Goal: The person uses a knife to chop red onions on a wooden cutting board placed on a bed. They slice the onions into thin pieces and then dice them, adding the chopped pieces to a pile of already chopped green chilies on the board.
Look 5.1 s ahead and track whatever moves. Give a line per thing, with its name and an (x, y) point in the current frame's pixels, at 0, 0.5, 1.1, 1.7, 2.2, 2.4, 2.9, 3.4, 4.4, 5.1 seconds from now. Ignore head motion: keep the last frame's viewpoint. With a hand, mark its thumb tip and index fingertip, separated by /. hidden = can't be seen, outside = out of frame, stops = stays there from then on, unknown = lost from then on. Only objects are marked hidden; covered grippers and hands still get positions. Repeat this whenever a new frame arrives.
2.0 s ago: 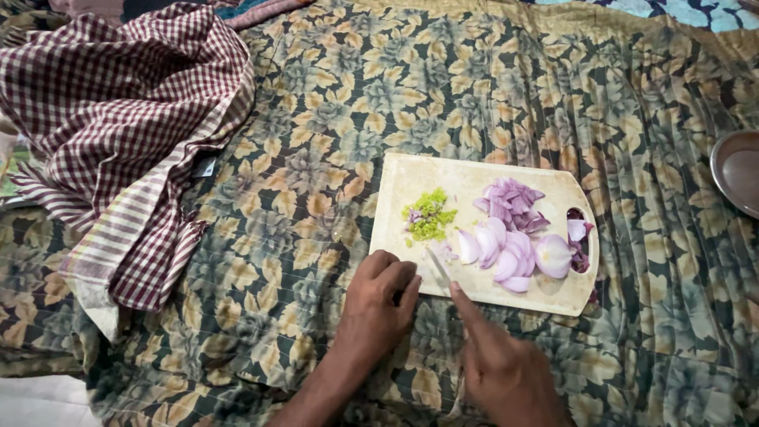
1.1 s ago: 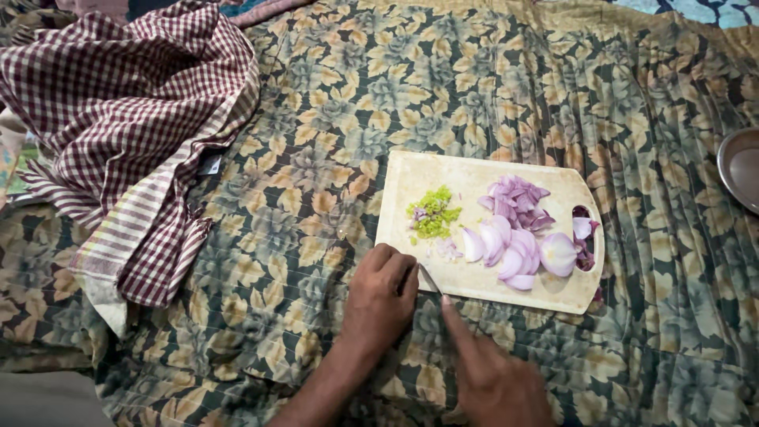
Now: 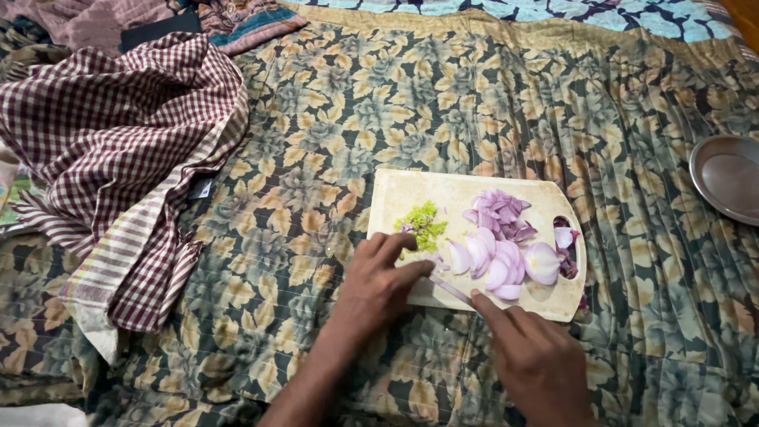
blue-handled knife: (470, 302) (482, 317) (529, 304) (531, 306) (532, 310) (528, 313) (532, 313) (530, 316) (473, 325) (474, 325)
pale red onion wedge: (457, 257) (457, 257) (457, 257) (458, 251) (457, 255) (459, 253) (450, 258) (453, 261) (434, 282) (433, 282)
left hand: (421, 276)/(432, 265) (404, 259)/(423, 246) (429, 267)/(443, 260) (466, 281)/(464, 261) (468, 283)/(452, 264) (463, 276)/(470, 245) (429, 293)/(454, 282) (467, 280)/(449, 267) (440, 297)/(433, 280) (438, 299)/(430, 277)
right hand: (497, 332)/(478, 292) (506, 351)/(492, 306) (538, 322)/(540, 300) (543, 329)/(542, 303) (542, 330)/(541, 306) (540, 329)/(540, 309) (541, 331)/(543, 306) (537, 332)/(536, 309) (479, 358)/(482, 320) (480, 358)/(487, 334)

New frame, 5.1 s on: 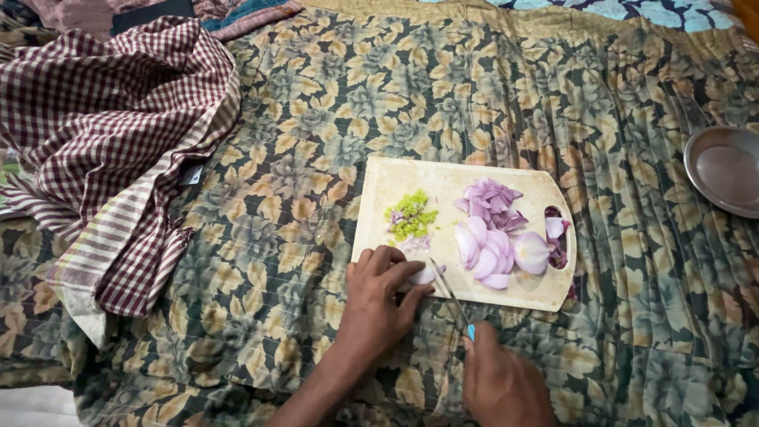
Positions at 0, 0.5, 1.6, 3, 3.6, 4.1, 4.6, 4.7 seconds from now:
blue-handled knife: (464, 317) (453, 320) stops
right hand: (468, 349)/(476, 326) (460, 347)/(470, 338) (456, 345)/(468, 341) (455, 353)/(467, 335) (459, 352)/(470, 347) (452, 348)/(465, 324) (460, 348)/(472, 344) (456, 347)/(471, 343)

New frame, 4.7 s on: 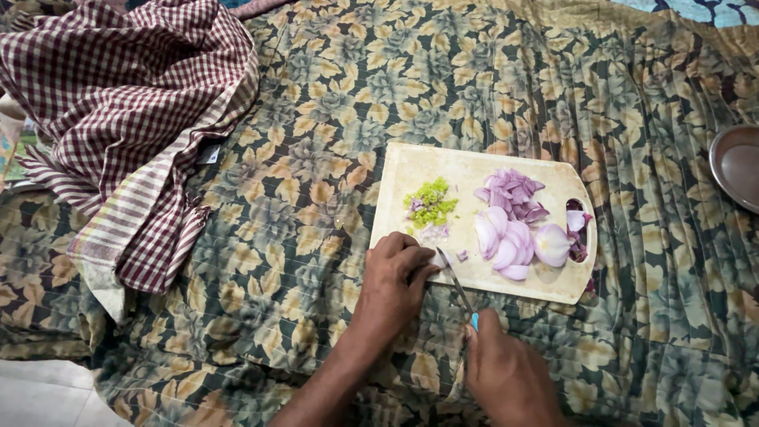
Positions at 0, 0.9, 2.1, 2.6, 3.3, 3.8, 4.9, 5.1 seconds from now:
blue-handled knife: (468, 307) (473, 304) (469, 303) (453, 298) (490, 281) (528, 274) (564, 266) (568, 266)
left hand: (436, 266)/(432, 255) (432, 265)/(430, 256) (433, 264)/(428, 260) (429, 261)/(425, 259) (451, 268)/(471, 258) (444, 232)/(454, 224) (467, 231)/(491, 223) (469, 235)/(493, 235)
right hand: (470, 332)/(484, 328) (478, 331)/(492, 328) (474, 331)/(487, 327) (458, 325)/(471, 315) (500, 307)/(502, 276) (538, 308)/(543, 275) (571, 293)/(577, 275) (577, 294)/(579, 271)

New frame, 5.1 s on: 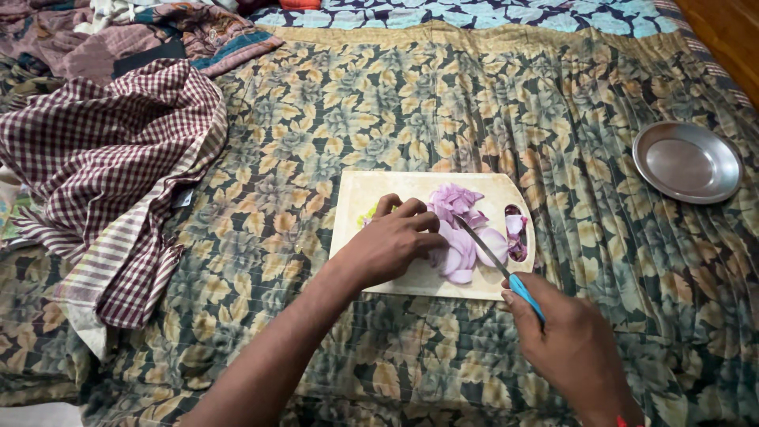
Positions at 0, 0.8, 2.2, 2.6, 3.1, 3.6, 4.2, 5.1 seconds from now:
blue-handled knife: (503, 272) (451, 296) (447, 308) (447, 304) (449, 310) (438, 308) (442, 315) (429, 314)
stack of red onion slices: (435, 246) (407, 260) (404, 267) (403, 269) (399, 264) stops
left hand: (420, 251)/(442, 249) (405, 280)/(401, 247) (400, 281)/(395, 261) (404, 281)/(403, 261) (407, 277)/(393, 249) (401, 275)/(394, 256) stops
right hand: (512, 297)/(515, 275) (462, 330)/(462, 302) (453, 346)/(460, 319) (453, 339)/(455, 311) (454, 346)/(460, 315) (442, 342)/(447, 315) (448, 355)/(453, 315) (433, 355)/(435, 306)

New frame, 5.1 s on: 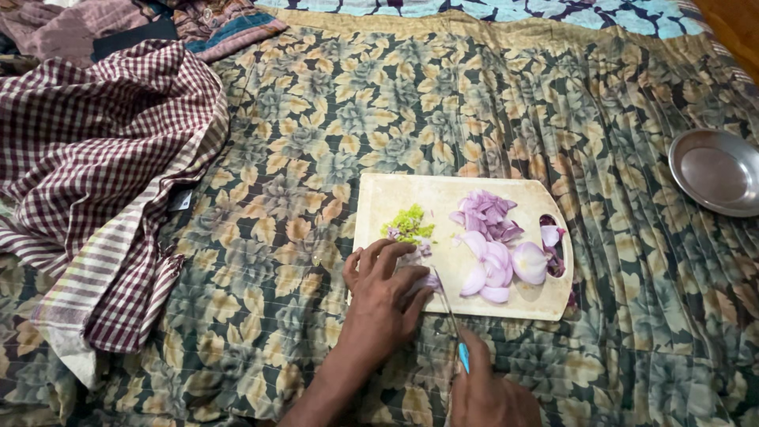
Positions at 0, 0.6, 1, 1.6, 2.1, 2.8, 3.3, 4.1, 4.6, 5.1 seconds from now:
blue-handled knife: (458, 333) (440, 306) (451, 312) (446, 314) (435, 303) (446, 296) (448, 308) (437, 309) (446, 296) (446, 311)
right hand: (464, 378)/(464, 324) (451, 364)/(443, 297) (468, 375)/(455, 303) (449, 375)/(450, 305) (445, 367)/(445, 291) (452, 342)/(449, 280) (455, 356)/(454, 292) (446, 363)/(444, 293) (454, 345)/(449, 280) (454, 367)/(452, 300)

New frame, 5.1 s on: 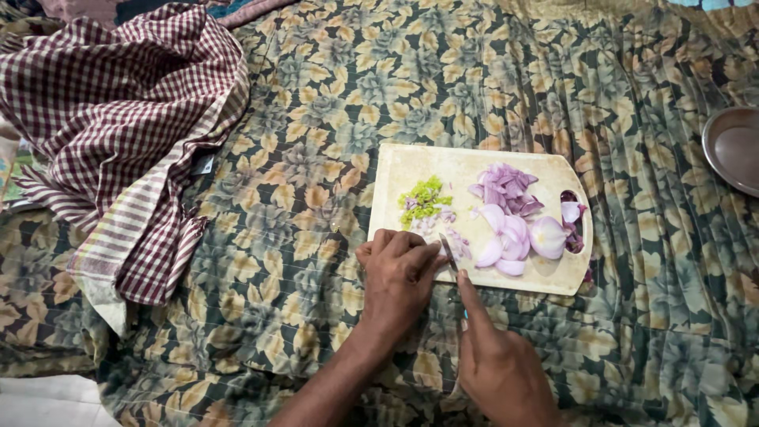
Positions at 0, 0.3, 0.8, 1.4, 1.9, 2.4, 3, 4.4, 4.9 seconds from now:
blue-handled knife: (459, 279) (458, 281) (452, 276) (464, 263) (454, 281) (450, 278) (458, 278) (456, 272) (445, 285)
left hand: (445, 260)/(438, 247) (440, 257)/(438, 249) (441, 260)/(440, 247) (435, 265)/(439, 249) (440, 259)/(437, 255) (435, 262)/(434, 255) (438, 263)/(434, 249) (428, 263)/(431, 251) (430, 261)/(429, 256)
right hand: (464, 332)/(465, 268) (461, 334)/(464, 270) (462, 336)/(461, 265) (473, 308)/(467, 247) (461, 339)/(462, 273) (458, 339)/(454, 269) (463, 330)/(466, 267) (464, 319)/(460, 256) (455, 345)/(453, 280)

